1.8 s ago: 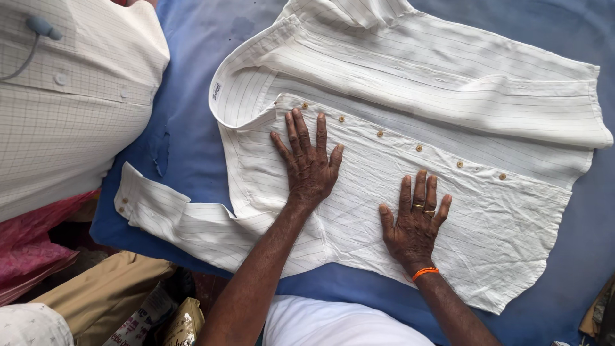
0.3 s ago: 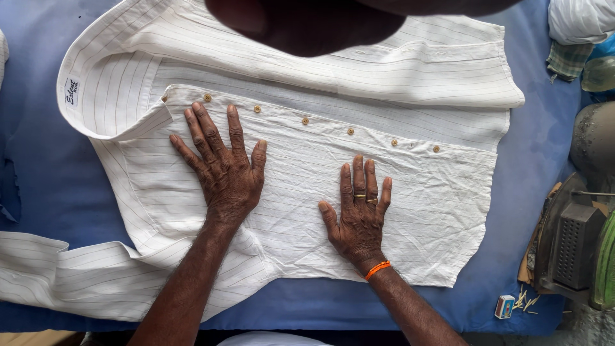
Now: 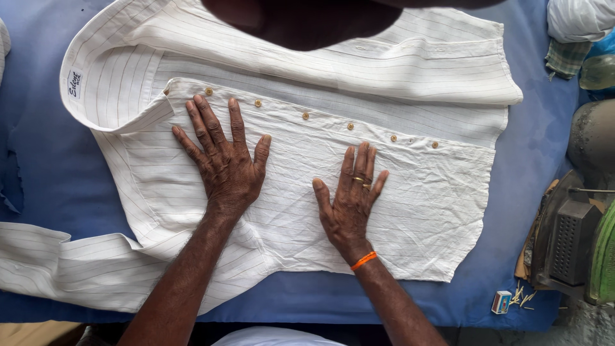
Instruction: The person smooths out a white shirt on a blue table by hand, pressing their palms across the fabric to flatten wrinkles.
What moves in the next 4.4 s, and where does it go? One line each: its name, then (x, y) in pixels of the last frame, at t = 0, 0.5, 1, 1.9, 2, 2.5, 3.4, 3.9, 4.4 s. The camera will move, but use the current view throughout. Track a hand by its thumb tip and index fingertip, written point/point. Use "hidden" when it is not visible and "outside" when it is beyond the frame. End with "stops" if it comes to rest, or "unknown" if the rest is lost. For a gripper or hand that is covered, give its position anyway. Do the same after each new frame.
white pinstriped shirt: (298, 130) (301, 122) (302, 122) (316, 122) (318, 123) (322, 116) (332, 131) (340, 131) (332, 122)
left hand: (270, 137)/(233, 99) (266, 132)/(235, 93) (266, 130)/(234, 91) (274, 135)/(242, 97) (275, 134)/(243, 96) (277, 125)/(245, 85) (278, 136)/(247, 93) (358, 187)/(347, 150) (321, 156)/(322, 128)
right hand: (314, 180)/(346, 145) (399, 194)/(432, 162) (411, 192)/(444, 166) (417, 186)/(446, 158) (416, 187)/(446, 158) (421, 180)/(455, 153) (424, 193)/(458, 168) (378, 211)/(401, 175) (344, 194)/(355, 158)

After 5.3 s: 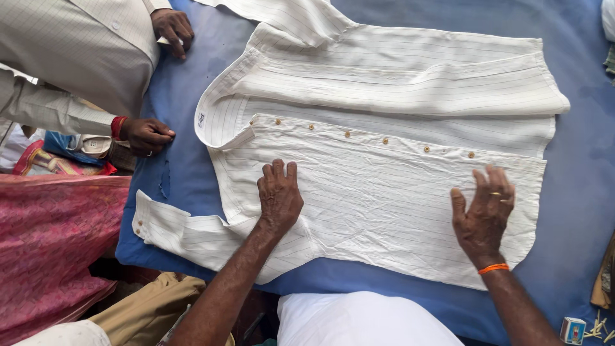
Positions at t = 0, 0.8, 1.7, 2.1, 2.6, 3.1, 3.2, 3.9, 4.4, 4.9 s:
white pinstriped shirt: (354, 142) (350, 146) (358, 148) (350, 149) (350, 144) (353, 146) (352, 147) (351, 152) (363, 149) (363, 151)
left hand: (283, 181)/(283, 160) (346, 227)/(325, 191) (348, 207)/(336, 179) (272, 179)/(257, 158) (287, 159)/(281, 136) (262, 123)/(249, 114) (262, 124)/(249, 115) (380, 232)/(367, 197) (374, 248)/(361, 206) (368, 249)/(357, 210)
right hand: (456, 193)/(476, 175) (451, 239)/(487, 219) (375, 209)/(391, 179) (479, 204)/(510, 178) (422, 206)/(439, 177) (445, 200)/(475, 176) (446, 200)/(475, 176) (440, 241)/(463, 219) (434, 257)/(437, 237) (510, 206)/(517, 193)

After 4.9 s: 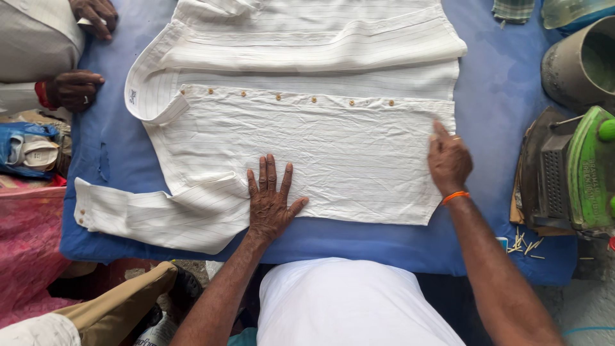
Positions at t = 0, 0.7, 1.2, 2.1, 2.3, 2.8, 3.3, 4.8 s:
white pinstriped shirt: (286, 108) (279, 106) (269, 108) (275, 107) (274, 106) (270, 119) (270, 115) (270, 109)
left hand: (307, 201)/(290, 165) (174, 154)/(153, 163) (263, 138)/(240, 113) (284, 128)/(277, 105) (284, 128)/(277, 104) (284, 138)/(274, 115) (313, 193)/(299, 161) (227, 109)/(189, 82)
right hand: (425, 138)/(429, 125) (375, 135)/(393, 109) (326, 147)/(336, 123) (390, 139)/(407, 110) (386, 126)/(412, 95) (403, 175)/(431, 150) (366, 197)/(387, 166) (364, 136)/(393, 107)

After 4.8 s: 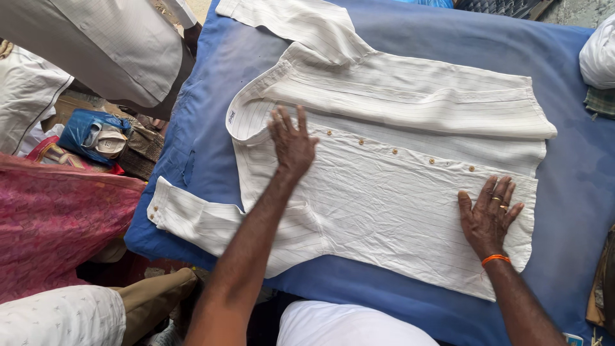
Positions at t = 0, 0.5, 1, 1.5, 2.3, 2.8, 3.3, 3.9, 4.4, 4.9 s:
white pinstriped shirt: (365, 152) (368, 151) (364, 151) (360, 158) (363, 155) (355, 155) (355, 155) (350, 156) (350, 152) (355, 152)
left hand: (322, 142)/(299, 113) (392, 235)/(378, 197) (391, 217)/(375, 184) (350, 183)/(331, 151) (284, 187)/(266, 162) (249, 186)/(237, 159) (254, 196)/(237, 161) (325, 166)/(310, 142) (324, 160)/(311, 135) (328, 160)/(315, 134)
right hand: (455, 198)/(489, 177) (469, 253)/(482, 236) (477, 218)/(489, 204) (479, 213)/(506, 188) (450, 211)/(480, 190) (444, 210)/(475, 188) (442, 206)/(475, 182) (334, 223)/(344, 189) (406, 202)/(432, 171) (436, 208)/(460, 180)

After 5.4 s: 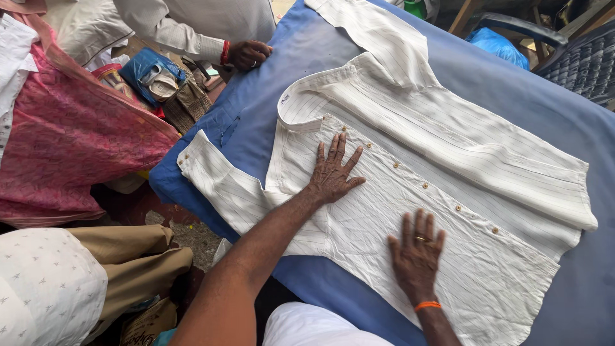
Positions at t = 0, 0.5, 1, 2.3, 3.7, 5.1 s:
white pinstriped shirt: (396, 177) (391, 173) (386, 169) (405, 178) (398, 185) (399, 186)
left hand: (363, 178)/(359, 146) (344, 169)/(344, 141) (344, 170)/(343, 143) (382, 266)/(386, 230) (369, 184)/(368, 156) (371, 183)/(369, 154)
right hand: (397, 242)/(419, 216) (489, 266)/(525, 261) (482, 233)/(518, 229) (465, 307)/(503, 300) (365, 244)/(379, 219) (482, 273)/(523, 273)

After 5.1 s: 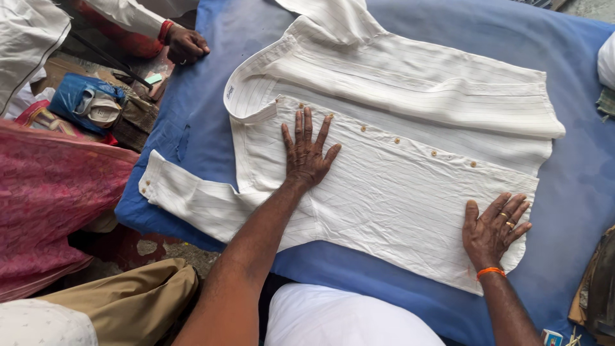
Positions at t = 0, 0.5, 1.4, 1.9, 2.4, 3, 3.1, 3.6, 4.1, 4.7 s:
white pinstriped shirt: (367, 139) (362, 137) (341, 135) (351, 137) (354, 136) (354, 136) (355, 135) (349, 135) (354, 134) (356, 133)
left hand: (339, 146)/(329, 116) (278, 163)/(266, 137) (307, 153)/(307, 126) (309, 147)/(311, 123) (312, 147)/(313, 122) (313, 146)/(314, 122) (313, 146)/(314, 121) (309, 146)/(310, 122) (312, 147)/(313, 122) (316, 144)/(311, 115)
right hand: (466, 201)/(505, 188) (438, 214)/(479, 196) unknown

